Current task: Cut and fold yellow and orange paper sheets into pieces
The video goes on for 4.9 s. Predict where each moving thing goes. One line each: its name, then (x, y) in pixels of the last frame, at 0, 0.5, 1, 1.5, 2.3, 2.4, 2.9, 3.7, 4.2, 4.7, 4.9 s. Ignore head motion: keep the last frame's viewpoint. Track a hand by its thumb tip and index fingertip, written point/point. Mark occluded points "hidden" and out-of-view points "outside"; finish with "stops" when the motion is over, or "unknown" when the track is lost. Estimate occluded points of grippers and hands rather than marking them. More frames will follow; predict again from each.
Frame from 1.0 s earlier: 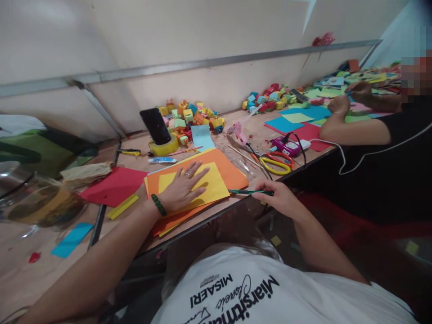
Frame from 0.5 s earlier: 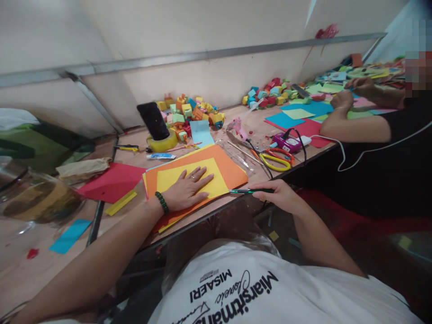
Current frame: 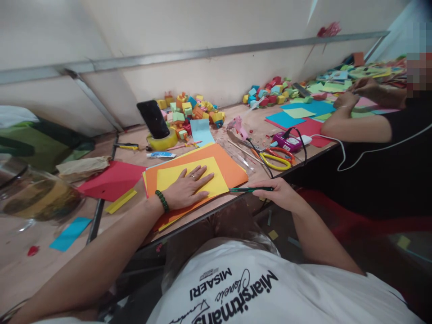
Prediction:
green craft knife: (252, 190) (251, 190) (249, 190) (249, 191) (250, 188) (248, 189) (239, 196) (230, 200) (222, 206) (210, 209) (210, 210)
right hand: (252, 193)/(247, 188) (252, 194)/(247, 189) (252, 196)/(247, 190) (251, 194)/(245, 189) (250, 193)/(245, 188) (249, 193)/(245, 189) (241, 200)/(235, 196) (235, 202)/(228, 197) (229, 206)/(223, 201) (219, 209)/(213, 204) (220, 208)/(215, 204)

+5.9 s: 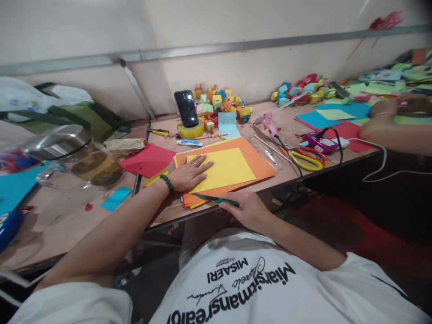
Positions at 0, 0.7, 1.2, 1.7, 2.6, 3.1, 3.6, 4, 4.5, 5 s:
green craft knife: (217, 200) (268, 151) (268, 147) stops
yellow paper sheet: (221, 170) (221, 170) (217, 170) (217, 171) (216, 173) (215, 175) (213, 173) (213, 174) (215, 172) (216, 171)
right hand: (221, 204)/(215, 199) (274, 158)/(271, 154) (248, 181)/(241, 181) (250, 178)/(243, 182) (236, 166)/(240, 172) (235, 181)/(237, 171) (234, 181)/(236, 171) (236, 181)/(236, 171) (241, 186)/(235, 171) (250, 186)/(237, 171)

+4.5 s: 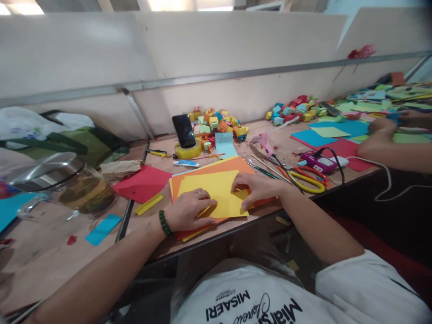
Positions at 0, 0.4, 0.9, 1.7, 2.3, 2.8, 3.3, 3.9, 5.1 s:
yellow paper sheet: (212, 194) (213, 194) (209, 190) (207, 189) (196, 175) (209, 185) (210, 185) (210, 189) (212, 192)
left hand: (216, 221)/(215, 207) (212, 209)/(208, 215) (208, 202)/(196, 213) (206, 201)/(197, 203) (192, 161)/(187, 170) (202, 174)/(202, 174) (202, 177)/(203, 173) (204, 175)/(204, 179) (205, 179)/(201, 182)
right hand: (240, 211)/(233, 194) (249, 212)/(235, 193) (222, 181)/(227, 182) (215, 185)/(225, 180) unknown

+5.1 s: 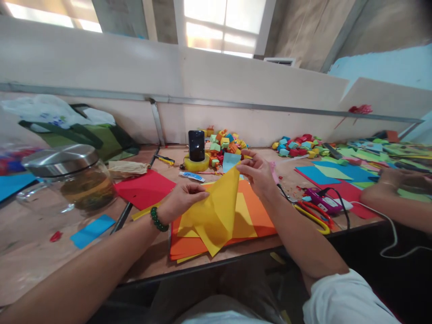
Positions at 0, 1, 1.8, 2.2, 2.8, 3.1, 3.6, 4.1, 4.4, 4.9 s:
yellow paper sheet: (216, 211) (217, 211) (216, 210) (218, 204) (217, 204) (218, 204) (217, 210) (217, 209) (217, 208) (207, 228)
left hand: (214, 196)/(208, 198) (214, 197)/(208, 198) (214, 194)/(209, 194) (216, 196)/(212, 195) (214, 195)/(212, 193) (216, 195)/(213, 193) (216, 196)/(211, 201) (213, 197)/(208, 201) (214, 197)/(209, 201) (213, 207)/(205, 211)
right hand: (236, 166)/(243, 152) (235, 166)/(246, 151) (231, 167)/(229, 165) (221, 184)/(225, 172) (220, 185)/(225, 173) (218, 187)/(224, 174) (232, 168)/(236, 169) (236, 162)/(236, 166) (235, 165)/(238, 168) (236, 165)/(237, 164)

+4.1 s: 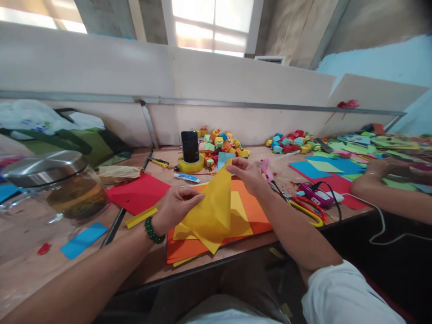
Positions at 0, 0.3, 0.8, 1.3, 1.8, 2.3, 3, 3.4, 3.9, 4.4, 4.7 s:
yellow paper sheet: (212, 210) (212, 209) (203, 229) (198, 214) (203, 212) (200, 211) (203, 212) (202, 209) (204, 208) (203, 210) (204, 212)
left hand: (208, 198)/(203, 202) (209, 198)/(204, 202) (208, 208)/(201, 212) (204, 191)/(206, 189) (205, 217)/(216, 219) (204, 239)/(206, 237) (210, 247)/(208, 233) (210, 248)/(208, 234) (209, 249)/(208, 233) (200, 252)/(198, 238) (198, 256)/(196, 235)
right hand: (229, 162)/(230, 165) (228, 164)/(231, 167) (228, 165)/(230, 163) (209, 196)/(210, 187) (211, 199)/(209, 191) (210, 199)/(208, 193) (217, 219)/(217, 219) (220, 217)/(223, 214) (245, 200)/(245, 197) (221, 214)/(223, 211) (211, 217)/(223, 207)

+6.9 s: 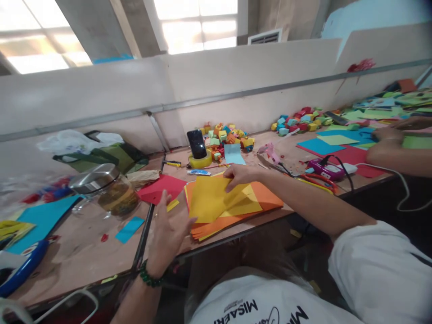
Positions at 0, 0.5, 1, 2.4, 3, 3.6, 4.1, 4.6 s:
yellow paper sheet: (212, 197) (222, 196) (224, 191) (227, 193) (231, 193) (230, 195) (231, 201) (231, 200)
left hand: (193, 213)/(175, 190) (204, 204)/(218, 200) unknown
right hand: (224, 192)/(231, 184) (245, 195)/(230, 194) (236, 196)/(250, 196) (246, 199)/(244, 184) (247, 199)/(243, 183) (246, 201)/(242, 185) (245, 203)/(249, 208) (246, 201)/(253, 202)

